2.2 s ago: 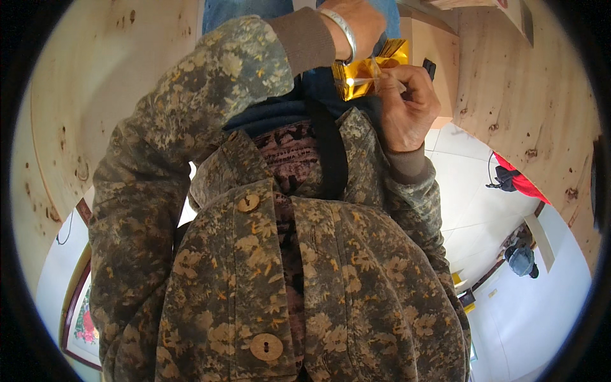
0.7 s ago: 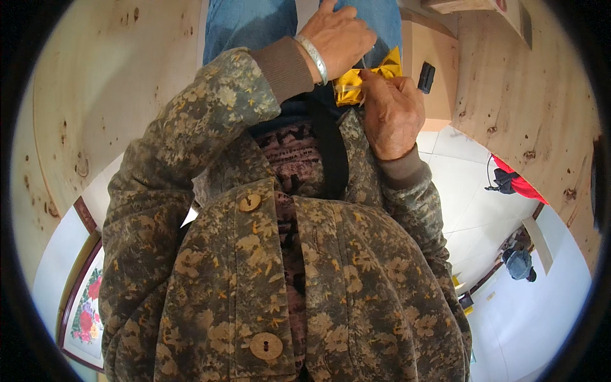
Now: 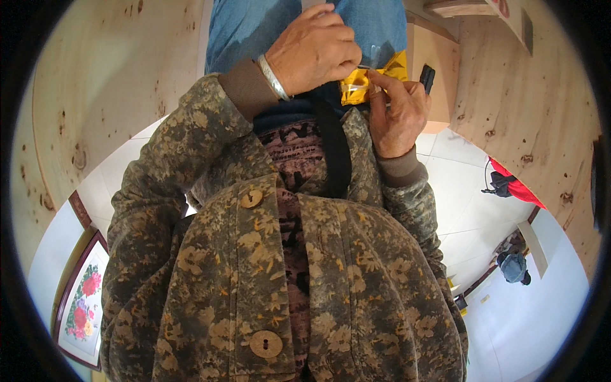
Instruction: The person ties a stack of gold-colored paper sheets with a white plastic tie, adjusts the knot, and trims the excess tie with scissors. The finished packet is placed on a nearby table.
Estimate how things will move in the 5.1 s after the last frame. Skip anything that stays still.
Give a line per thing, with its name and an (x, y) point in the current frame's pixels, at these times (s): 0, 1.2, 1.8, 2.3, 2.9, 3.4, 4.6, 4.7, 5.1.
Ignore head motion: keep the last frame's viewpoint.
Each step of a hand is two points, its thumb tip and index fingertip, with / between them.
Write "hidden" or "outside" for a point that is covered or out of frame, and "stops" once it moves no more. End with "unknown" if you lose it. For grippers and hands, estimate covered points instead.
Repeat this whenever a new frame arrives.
white plastic tie: (365, 76) (369, 76) (371, 76) (369, 75) (366, 77) (370, 78) (371, 92) (372, 92) (379, 80)
left hand: (350, 62)/(349, 57) (359, 79)/(363, 70) (368, 74)/(372, 67) (366, 71)/(363, 67) (369, 75)/(360, 75) (371, 73)/(364, 72) (367, 44)/(376, 48) (367, 43)/(376, 48) (372, 36)/(369, 15)
right hand: (372, 86)/(373, 75) (368, 85)/(372, 76) (370, 86)/(375, 78) (368, 86)/(373, 76) (367, 87)/(372, 79) (364, 84)/(374, 78) (373, 107)/(380, 109) (373, 107)/(380, 109) (373, 104)/(382, 99)

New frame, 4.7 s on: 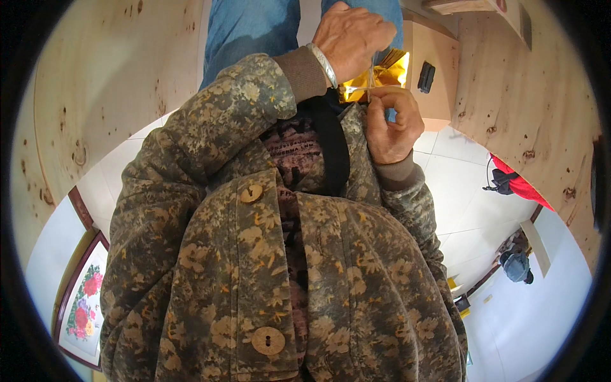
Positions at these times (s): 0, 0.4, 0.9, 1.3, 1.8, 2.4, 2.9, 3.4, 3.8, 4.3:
stack of gold paper sheets: (374, 79) (376, 72) (377, 74) (405, 44) (439, 4) (402, 8) (384, 2) outside (347, 41) (347, 96)
white plastic tie: (370, 84) (377, 72) (377, 78) (402, 47) (437, 18) hidden hidden outside (343, 44) (344, 114)
left hand: (365, 38)/(374, 42) (370, 30)/(366, 10) (363, 70)/(345, 72) (375, 43)/(360, 11) (438, 86)/outside (465, 70)/outside (429, 56)/outside unknown
right hand: (372, 99)/(379, 100) (371, 95)/(381, 90) (425, 82)/(417, 75) (476, 59)/(438, 38) (490, 37)/(435, 1) (450, 19)/outside (432, 16)/outside (444, 9)/outside (465, 58)/(468, 34) (396, 88)/(409, 48)

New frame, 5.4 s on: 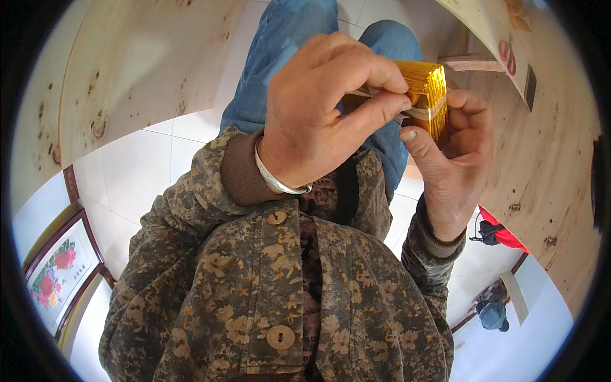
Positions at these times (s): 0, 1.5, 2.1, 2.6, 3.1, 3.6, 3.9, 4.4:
stack of gold paper sheets: (412, 95) (419, 93) (444, 104) (444, 110) (444, 116) (430, 109) (411, 114) (425, 68)
white plastic tie: (412, 113) (400, 100) (443, 111) (441, 113) (440, 116) (429, 101) (407, 111) (420, 67)
left hand: (388, 96)/(387, 84) (396, 74)/(402, 41) (416, 99)/(416, 84) (417, 98)/(421, 80) (418, 101)/(416, 83) (413, 82)/(418, 58) (424, 80)/(411, 64) (400, 20)/(399, 24)
right hand: (398, 126)/(447, 93) (391, 126)/(422, 67) (412, 120)/(441, 88) (404, 118)/(445, 87) (404, 116)/(446, 86) (417, 115)/(431, 86) (434, 117)/(423, 86) (425, 124)/(429, 86)

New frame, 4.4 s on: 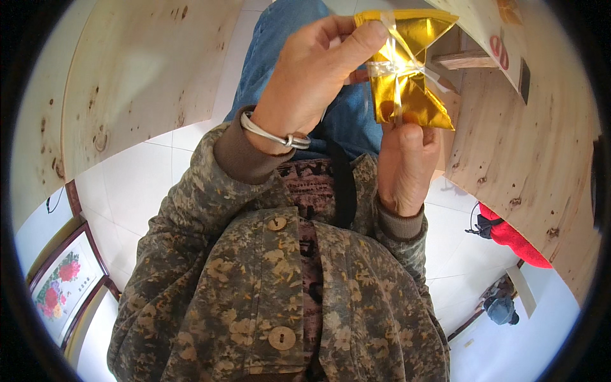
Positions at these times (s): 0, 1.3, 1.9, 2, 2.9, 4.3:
stack of gold paper sheets: (406, 70) (430, 71) (441, 78) (442, 79) (419, 79) (411, 80)
white plastic tie: (401, 69) (428, 82) (438, 79) (439, 80) (421, 80) (409, 80)
left hand: (376, 26)/(379, 28) (396, 97)/(394, 90) (377, 97)/(373, 84) (378, 92)/(379, 83) (390, 75)/(391, 70) (396, 55)/(390, 44)
right hand: (408, 124)/(414, 86) (442, 103)/(420, 74) (438, 115)/(446, 97) (436, 116)/(444, 99) (400, 112)/(437, 93) (410, 111)/(419, 93)

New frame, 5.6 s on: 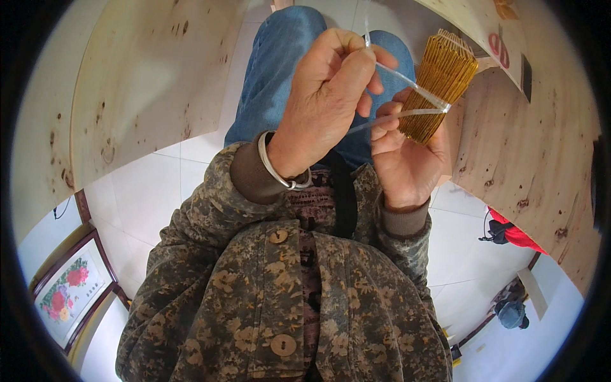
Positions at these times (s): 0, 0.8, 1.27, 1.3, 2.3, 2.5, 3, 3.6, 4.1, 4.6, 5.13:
stack of gold paper sheets: (436, 86) (394, 162) (381, 149) (383, 146) (385, 148) (382, 153) (377, 157) (377, 151) (377, 154) (427, 132) (406, 93)
white plastic tie: (432, 100) (412, 157) (391, 129) (394, 126) (395, 127) (386, 137) (376, 151) (373, 147) (371, 147) (382, 124) (394, 95)
left hand: (364, 53)/(375, 62) (381, 31)/(383, 57) (362, 28)/(361, 51) (360, 28)/(359, 52) (371, 101)/(372, 97) (387, 117)/(377, 107) (363, 136)/(363, 118) (380, 123)/(394, 117) (344, 121)/(351, 119) (384, 115)/(397, 113) (350, 17)/(359, 9)
right hand: (443, 117)/(423, 88) (406, 183)/(423, 126) (390, 174)/(413, 154) (392, 173)/(416, 153) (401, 165)/(420, 146) (400, 167)/(414, 147) (406, 159)/(409, 135) (393, 159)/(407, 128) (392, 163)/(400, 130) (414, 140)/(423, 115) (428, 112)/(424, 98)

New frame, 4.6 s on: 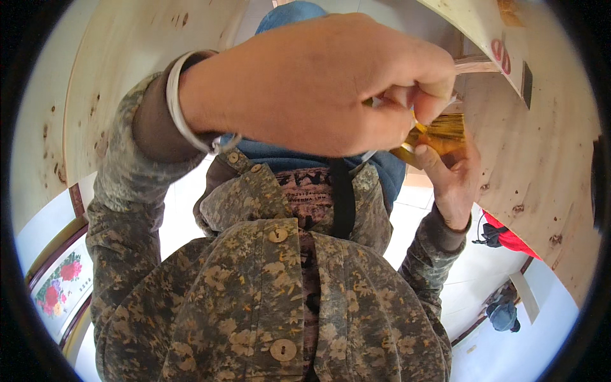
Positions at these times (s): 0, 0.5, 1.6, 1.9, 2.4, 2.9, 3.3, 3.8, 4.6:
stack of gold paper sheets: (430, 136) (409, 94) (423, 89) (423, 90) (428, 90) (429, 90) (432, 92) (423, 93) (428, 90)
white plastic tie: (388, 126) (403, 97) (405, 92) (414, 91) (410, 88) (412, 86) (415, 88) (407, 89) (418, 91)
left hand: (392, 117)/(406, 117) (362, 14)/(373, 7) (379, 90)/(372, 82) (374, 77)/(369, 66) (382, 83)/(376, 75) (384, 76)/(378, 71) (388, 80)/(384, 67) (378, 79)/(371, 79) (344, 58)/(367, 62)
right hand: (416, 143)/(426, 117) (431, 115)/(427, 100) (418, 120)/(440, 102) (424, 122)/(439, 102) (412, 122)/(446, 111) (412, 118)/(448, 106) (417, 120)/(449, 110) (403, 124)/(440, 113) (438, 119)/(425, 90)

